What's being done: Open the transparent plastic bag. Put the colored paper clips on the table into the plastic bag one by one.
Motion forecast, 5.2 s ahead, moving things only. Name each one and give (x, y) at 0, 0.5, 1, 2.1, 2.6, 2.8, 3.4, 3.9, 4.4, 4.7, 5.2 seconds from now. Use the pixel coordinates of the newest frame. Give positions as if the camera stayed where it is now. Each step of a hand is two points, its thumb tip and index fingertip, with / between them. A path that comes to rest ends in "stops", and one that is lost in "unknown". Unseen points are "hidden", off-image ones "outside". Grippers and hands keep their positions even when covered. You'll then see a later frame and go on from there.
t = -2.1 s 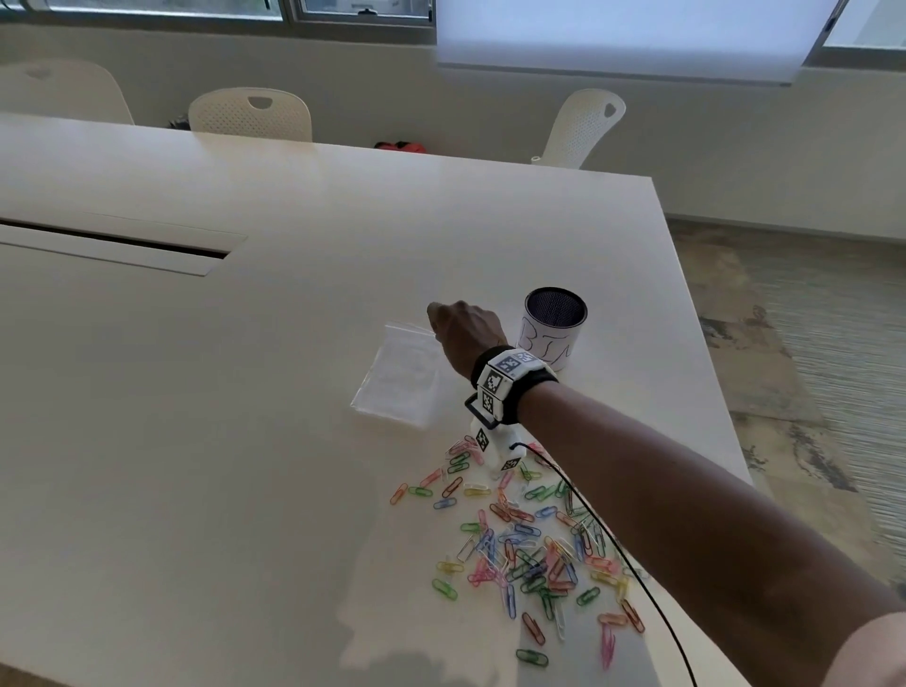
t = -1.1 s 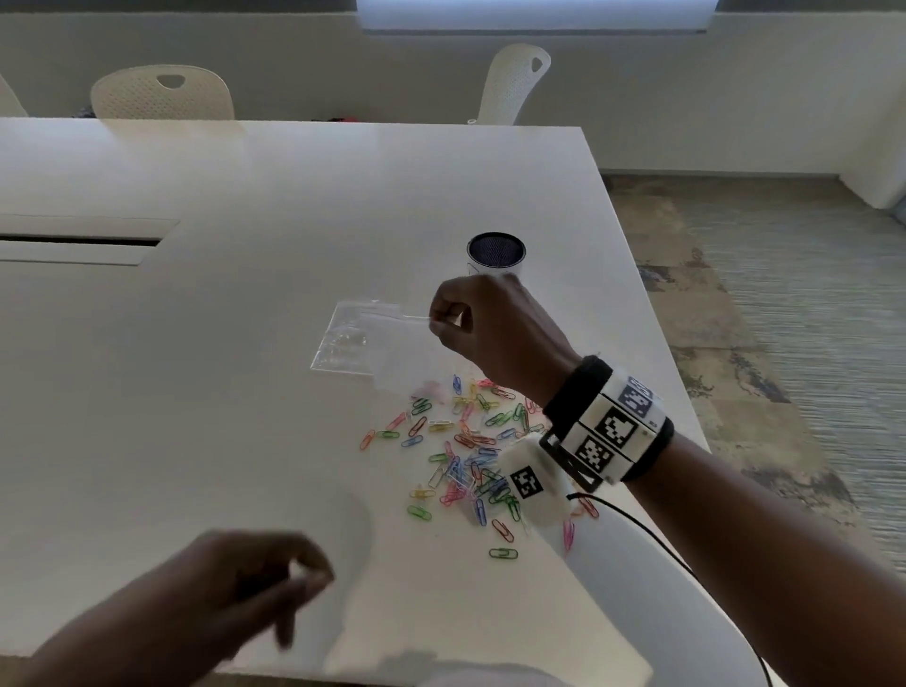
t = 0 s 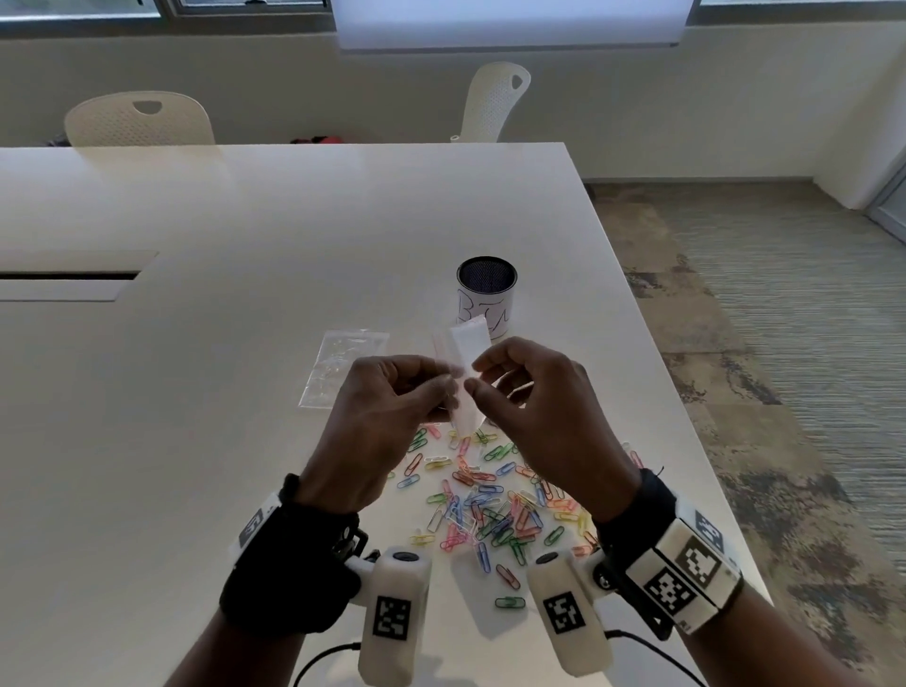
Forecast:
transparent plastic zip bag: (466, 361) (436, 365) (437, 360) (460, 372) (456, 370) (464, 382) (452, 398) (386, 431) (300, 463) (307, 463) (333, 452)
left hand: (449, 381)/(457, 374) (469, 392)/(456, 387) (470, 392)/(463, 385) (463, 401)/(464, 396) (450, 381)/(441, 386) (455, 390)/(443, 399) (490, 480)/(422, 337) (392, 478)/(381, 402) (325, 499)/(298, 442) (332, 498)/(308, 441) (355, 481)/(333, 426)
right hand: (466, 384)/(476, 366) (455, 414)/(465, 387) (475, 397)/(474, 395) (468, 383)/(468, 380) (456, 383)/(479, 363) (478, 395)/(493, 375) (483, 381)/(494, 381) (410, 401)/(427, 400) (383, 468)/(369, 456) (383, 480)/(378, 482) (422, 477)/(402, 416)

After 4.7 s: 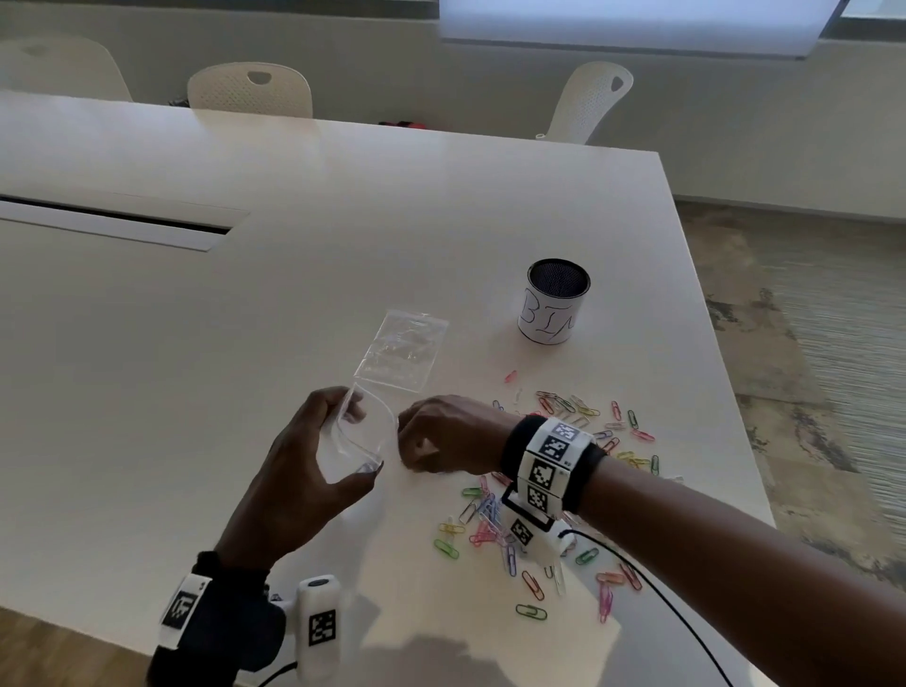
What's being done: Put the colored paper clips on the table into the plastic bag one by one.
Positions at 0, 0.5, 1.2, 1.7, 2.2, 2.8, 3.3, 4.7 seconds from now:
transparent plastic zip bag: (358, 432) (383, 426) (400, 422) (414, 418) (412, 422) (412, 424) (415, 424) (408, 431)
small bunch of colored paper clips: hidden hidden (483, 427) (441, 382) (425, 384) hidden hidden hidden
small bunch of colored paper clips: hidden hidden hidden hidden hidden hidden (520, 448) (424, 396)
left hand: (376, 470)/(362, 411) (398, 459)/(387, 401) (420, 453)/(406, 399) (433, 451)/(416, 400) (431, 450)/(415, 399) (432, 451)/(414, 400) stops
right hand: (424, 463)/(418, 464) (462, 468)/(451, 405) (490, 426)/(484, 424) (440, 385)/(440, 375) (443, 379)/(435, 368) (538, 380)/(506, 380) (522, 469)/(508, 440) (426, 404)/(429, 402)

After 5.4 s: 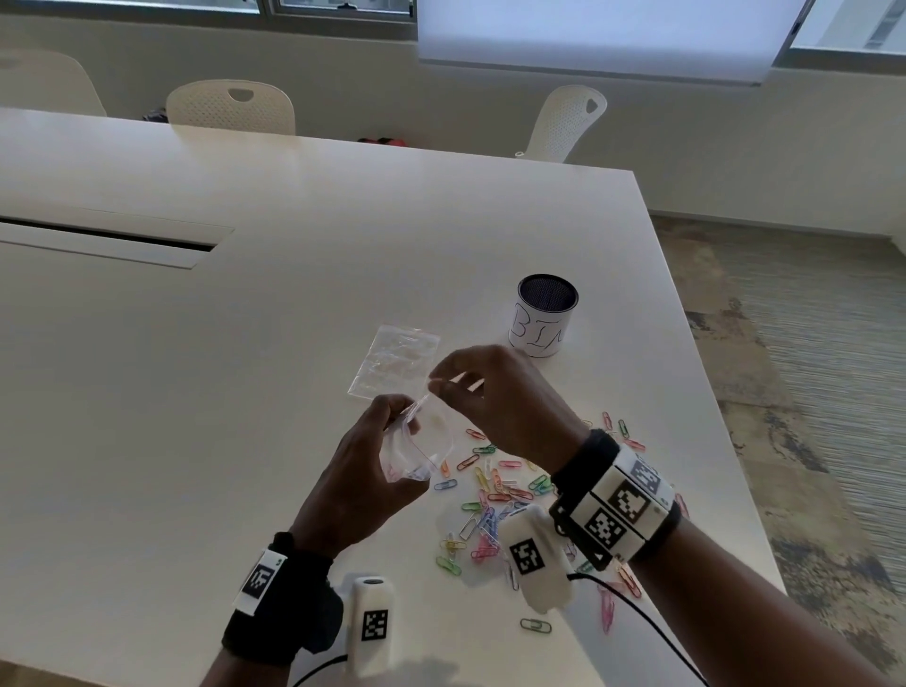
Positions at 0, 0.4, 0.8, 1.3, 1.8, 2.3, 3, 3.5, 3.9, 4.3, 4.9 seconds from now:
transparent plastic zip bag: (415, 443) (418, 442) (413, 436) (316, 408) (366, 424) (405, 428) (429, 428) (437, 432) (435, 438) (433, 442) (416, 431)
small bunch of colored paper clips: hidden hidden hidden hidden hidden (472, 474) (487, 486) (523, 447) (462, 418) (440, 419) hidden
left hand: (432, 475)/(418, 420) (432, 470)/(418, 420) (434, 461)/(418, 411) (345, 429)/(324, 378) (389, 447)/(373, 400) (423, 453)/(410, 406) (445, 453)/(430, 405) (452, 458)/(440, 408) (457, 458)/(446, 404) (454, 458)/(442, 407) (436, 452)/(421, 406)
right hand: (430, 382)/(436, 385) (426, 367)/(432, 379) (452, 388)/(458, 393) (371, 495)/(353, 481) (451, 447)/(443, 450) (480, 454)/(459, 457) (492, 479)/(480, 482) (522, 446)/(522, 437) (461, 406)/(460, 399) (450, 417)/(440, 412) (450, 559)/(437, 470)

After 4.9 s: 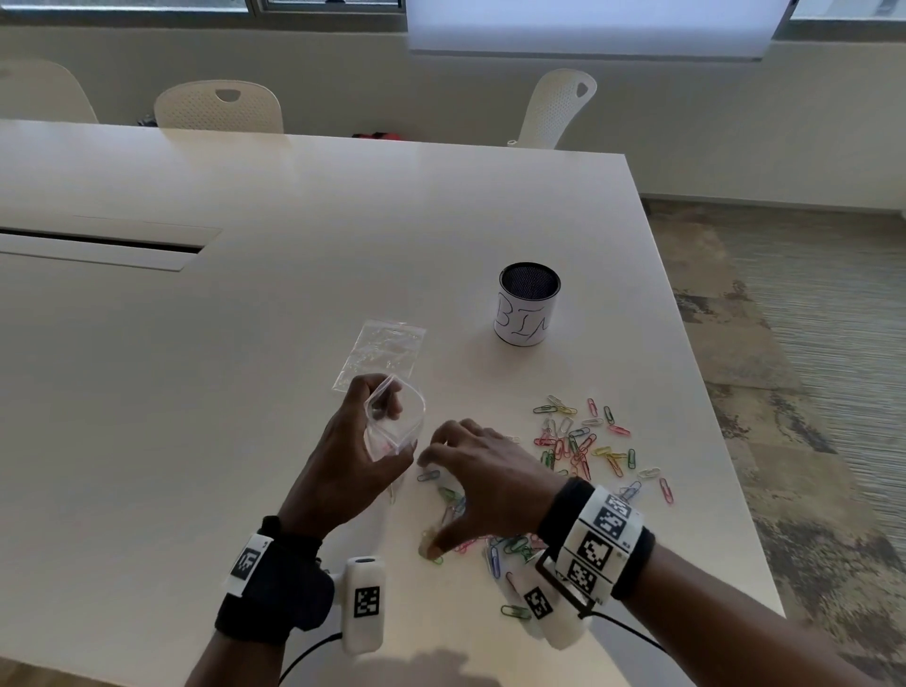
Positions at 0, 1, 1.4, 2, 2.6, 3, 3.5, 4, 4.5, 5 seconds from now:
transparent plastic zip bag: (394, 424) (403, 425) (411, 424) (417, 423) (408, 436) (414, 435) (429, 420) stops
small bunch of colored paper clips: (444, 507) (478, 491) (479, 480) (481, 406) (411, 409) hidden hidden hidden hidden hidden
small bunch of colored paper clips: hidden hidden hidden hidden hidden hidden (554, 413) (545, 433) (541, 434) (500, 381)
left hand: (413, 443)/(398, 399) (421, 446)/(407, 402) (429, 446)/(414, 399) (433, 449)/(418, 400) (428, 452)/(420, 398) (441, 445)/(424, 395) (443, 444)/(431, 398) stops
right hand: (430, 549)/(420, 462) (475, 515)/(447, 475) (482, 473)/(474, 478) (481, 406)/(483, 398) (424, 414)/(408, 413) (416, 405)/(409, 416) (559, 387)/(548, 380) (541, 448)/(534, 426) (551, 435)/(543, 433) (506, 389)/(508, 378)

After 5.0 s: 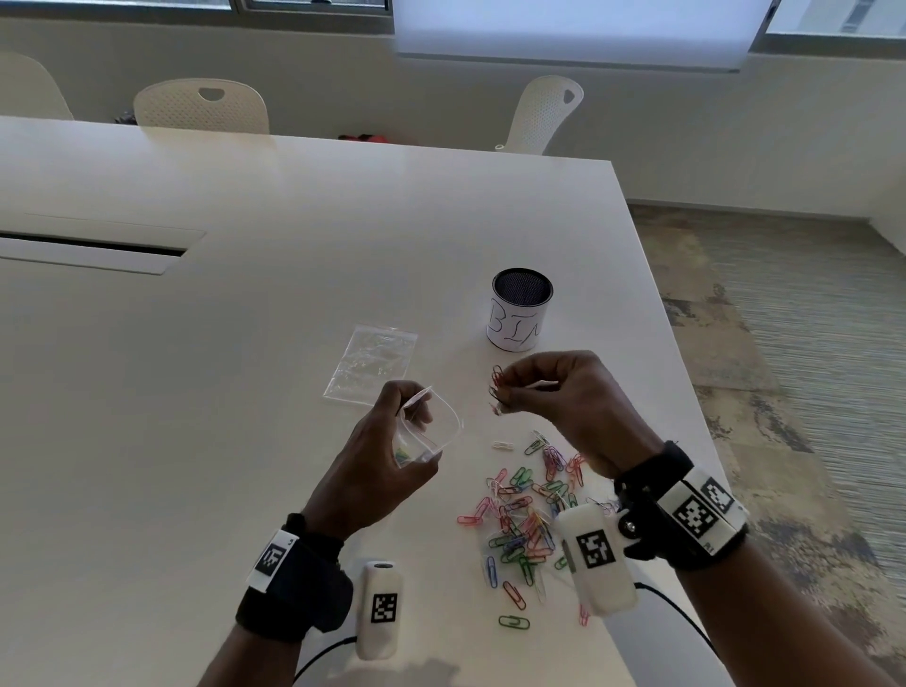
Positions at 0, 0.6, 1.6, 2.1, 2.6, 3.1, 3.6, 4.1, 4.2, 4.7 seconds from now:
transparent plastic zip bag: (426, 429) (415, 435) (418, 428) (415, 429) (412, 426) (413, 425) (418, 425) (405, 429) (405, 433) (413, 424)
small bunch of colored paper clips: (497, 388) (429, 402) hidden hidden hidden hidden hidden hidden hidden hidden
small bunch of colored paper clips: hidden hidden (510, 486) (497, 490) (510, 467) (499, 433) (438, 359) (418, 412) (418, 413) hidden
right hand: (503, 397)/(504, 385) (442, 402)/(430, 393) (504, 524)/(486, 449) (492, 492)/(476, 482) (508, 471)/(504, 459) (512, 423)/(508, 410) (459, 349)/(454, 336) (425, 403)/(425, 393) (426, 409)/(419, 398) (465, 469)/(457, 454)

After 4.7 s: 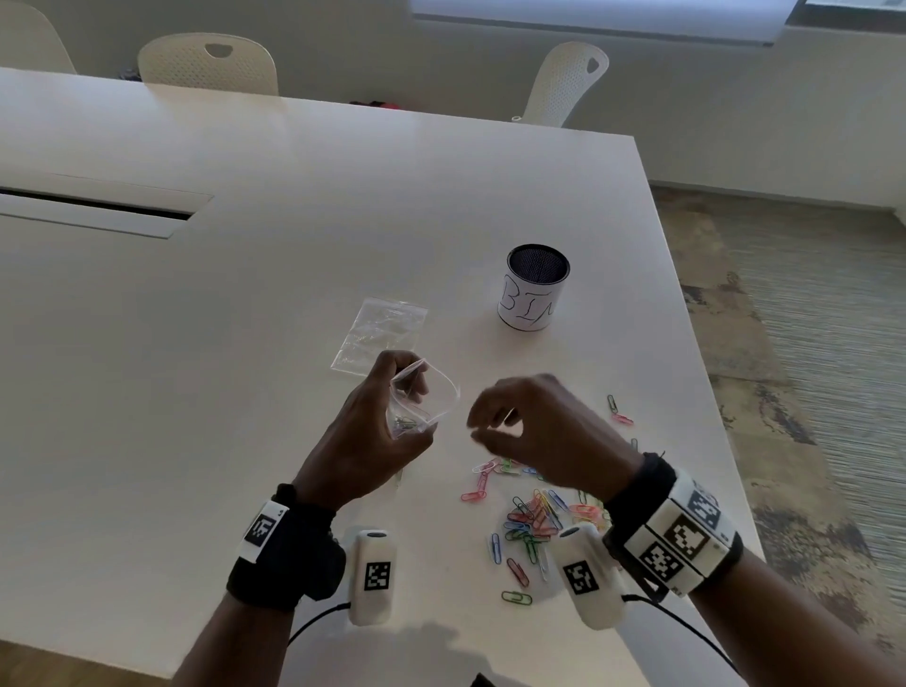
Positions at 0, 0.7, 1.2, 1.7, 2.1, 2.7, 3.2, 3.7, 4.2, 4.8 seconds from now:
transparent plastic zip bag: (422, 399) (437, 401) (435, 404) (437, 406) (445, 405) stops
small bunch of colored paper clips: hidden (556, 445) (536, 455) (547, 433) (470, 383) hidden hidden hidden hidden hidden
left hand: (433, 425)/(422, 382) (443, 429)/(437, 385) (442, 428)/(436, 385) (446, 431)/(438, 386) (454, 432)/(447, 386) stops
right hand: (473, 446)/(465, 431) (532, 466)/(531, 430) (533, 450)/(525, 454) (550, 434)/(547, 425) (474, 379)/(471, 370) (519, 372)/(509, 368) (637, 407)/(601, 402) (644, 506)/(648, 430) (603, 457)/(587, 404) (603, 439)/(600, 452)

